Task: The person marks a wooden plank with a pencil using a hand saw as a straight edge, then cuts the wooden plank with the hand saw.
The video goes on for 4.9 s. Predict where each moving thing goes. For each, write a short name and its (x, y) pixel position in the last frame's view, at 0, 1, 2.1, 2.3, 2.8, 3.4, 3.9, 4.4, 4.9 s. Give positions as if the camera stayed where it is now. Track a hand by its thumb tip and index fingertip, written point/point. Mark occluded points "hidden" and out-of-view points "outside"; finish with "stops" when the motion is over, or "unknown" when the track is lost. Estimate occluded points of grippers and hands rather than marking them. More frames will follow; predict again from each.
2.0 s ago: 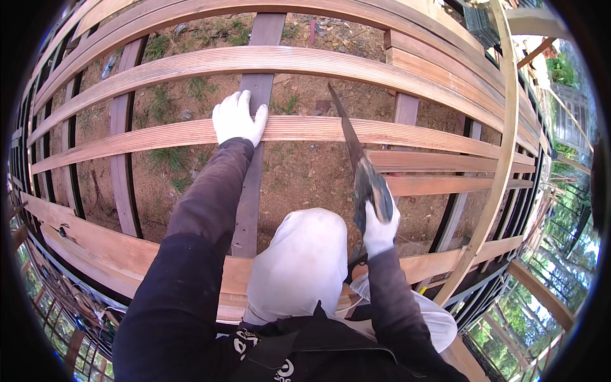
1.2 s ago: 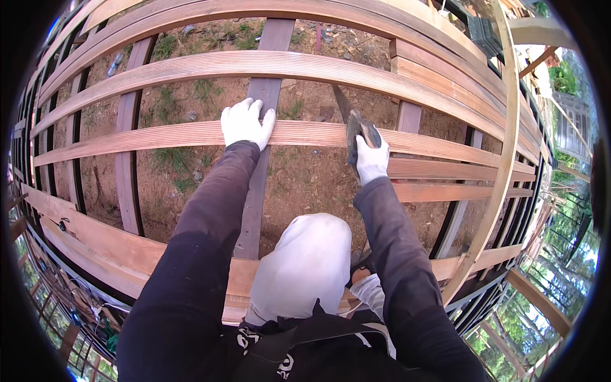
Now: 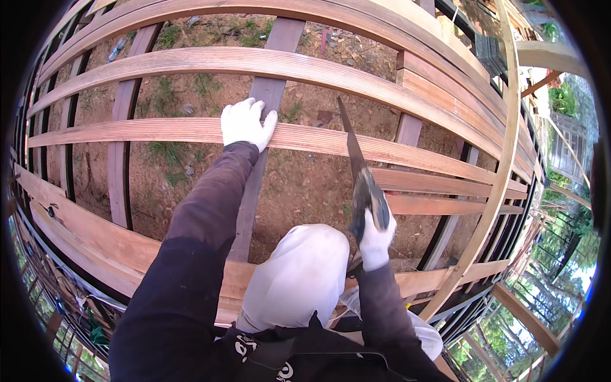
hand saw: (361, 172) (361, 170) (368, 135) (359, 208) (360, 209) (356, 176) (357, 161) (358, 159) (351, 147)
long grooved wooden plank: (308, 138) (310, 139) (325, 142) (299, 140) (301, 139) (297, 138) (305, 139) (312, 139) (318, 136)
left hand: (274, 113)/(263, 104) (276, 113)/(264, 105) (288, 113)/(277, 107) (262, 116)/(251, 110) (264, 115)/(253, 109) (270, 115)/(260, 110) (274, 114)/(263, 109) (278, 117)/(264, 110) (309, 158)/(311, 127)
right hand: (369, 209)/(377, 193) (367, 211)/(377, 194) (370, 158)/(374, 152) (361, 245)/(373, 224) (364, 239)/(374, 217) (373, 213)/(377, 196) (371, 194)/(375, 182) (359, 190)/(366, 176) (345, 170)/(360, 153)

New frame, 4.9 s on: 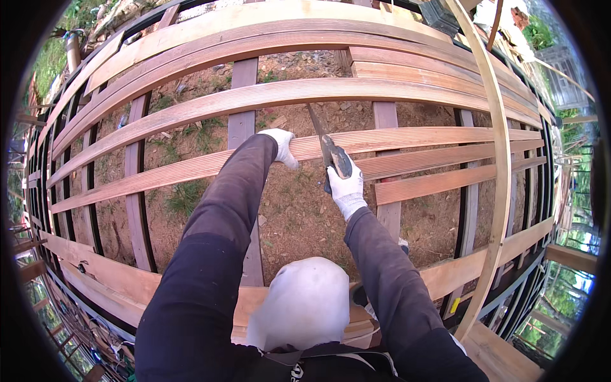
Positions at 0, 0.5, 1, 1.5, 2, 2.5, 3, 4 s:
hand saw: (327, 146) (343, 203) (342, 178) (340, 153) (342, 144) (338, 146) (333, 166) (338, 176)
long grooved wooden plank: (298, 149) (295, 153) (301, 153) (310, 155) (315, 156) (309, 154) (300, 157) (281, 158)
left hand: (294, 169)/(291, 144) (295, 170)/(289, 145) (299, 169)/(294, 144) (305, 169)/(298, 145) (313, 166)/(307, 140) (306, 172)/(300, 146) (299, 173)/(294, 148) (241, 143)/(234, 145)
right hand: (327, 168)/(338, 150) (345, 240)/(360, 212) (345, 216)/(356, 190) (340, 188)/(351, 168) (346, 171)/(354, 157) (343, 178)/(350, 163) (342, 194)/(348, 177) (352, 208)/(360, 186)

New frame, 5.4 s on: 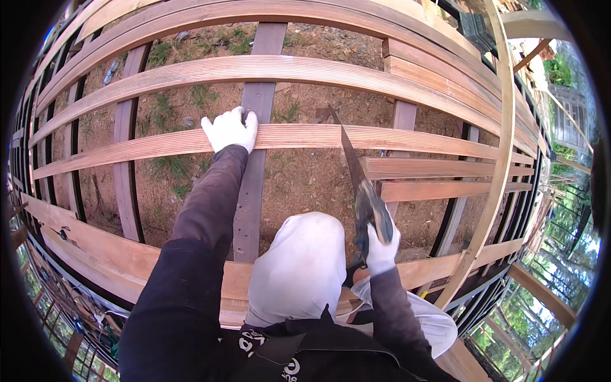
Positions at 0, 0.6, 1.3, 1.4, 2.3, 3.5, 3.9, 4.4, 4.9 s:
hand saw: (361, 181) (378, 217) (370, 125) (365, 173) (368, 164) (360, 185) (371, 225) (368, 217) (362, 202)
long grooved wooden plank: (298, 136) (308, 134) (321, 131) (305, 135) (311, 136) (305, 132) stops
left hand: (259, 109)/(250, 106) (257, 111)/(247, 108) (275, 110)/(264, 106) (260, 112)/(249, 109) (267, 110)/(256, 106) (264, 109)/(253, 106) stops
right hand: (373, 220)/(385, 201) (376, 242)/(387, 220) (376, 153)/(379, 149) (376, 206)/(384, 188) (379, 193)/(385, 179) (370, 226)/(382, 206) (373, 260)/(386, 236) (368, 247)/(382, 223) (366, 240)/(379, 218)

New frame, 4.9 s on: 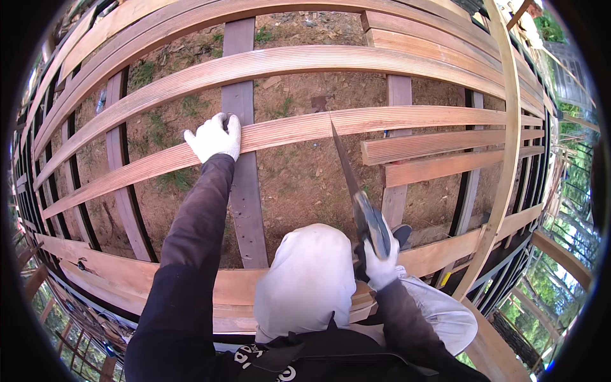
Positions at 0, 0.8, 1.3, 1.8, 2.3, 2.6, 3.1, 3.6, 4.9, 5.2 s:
hand saw: (357, 193) (352, 184) (353, 193) (353, 190) (363, 204) (348, 119) (353, 143) (345, 137) (357, 201) (359, 194)
long grooved wooden plank: (286, 130) (285, 132) (283, 131) (283, 131) (287, 130) (299, 130) (296, 131) (294, 131) (314, 122) (307, 130)
left hand: (238, 117)/(228, 116) (239, 119)/(229, 118) (236, 119)/(227, 119) (234, 118)/(227, 120) (233, 119)/(224, 120) (254, 112)/(245, 113) (248, 119)/(239, 119) (287, 141)/(273, 108) (306, 143)/(302, 112) (309, 143)/(307, 116)
right hand: (366, 231)/(377, 206) (363, 221)/(375, 196) (364, 230)/(375, 206) (361, 224)/(373, 198) (368, 238)/(379, 210) (360, 146)/(364, 136) (362, 176)/(369, 160) (349, 167)/(362, 148) (348, 227)/(364, 201) (353, 214)/(368, 191)

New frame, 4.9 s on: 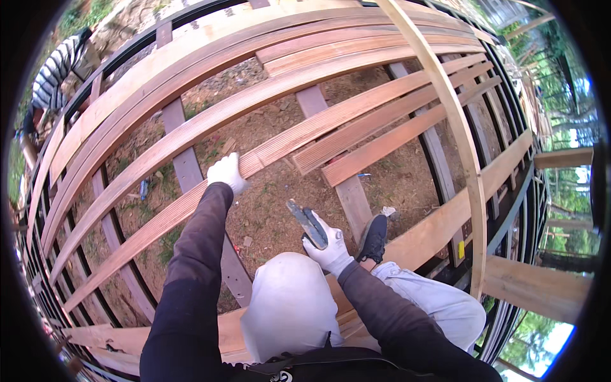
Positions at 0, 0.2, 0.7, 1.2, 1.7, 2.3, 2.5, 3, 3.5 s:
hand saw: (298, 212) (294, 204) (275, 170) (269, 179) (291, 188) (285, 199) (281, 173) (276, 192) (297, 228)
long grooved wooden plank: (244, 165) (243, 174) (228, 180) (189, 223) (235, 176) (234, 177) (247, 176) (236, 183) (230, 185)
left hand: (246, 184)/(233, 161) (250, 184)/(240, 163) (227, 195)/(219, 177) (228, 166)/(217, 157) (252, 177)/(237, 166) (249, 162)/(242, 169) (259, 150)/(250, 167) (240, 160)/(236, 171) (235, 158)/(230, 170)
right hand: (299, 238)/(304, 209) (294, 223)/(304, 199) (270, 184)/(275, 176) (262, 172)/(264, 172) (303, 218)/(309, 191) (295, 233)/(299, 209) (282, 192)/(289, 179) (285, 219)/(289, 197) (307, 262)/(308, 231)

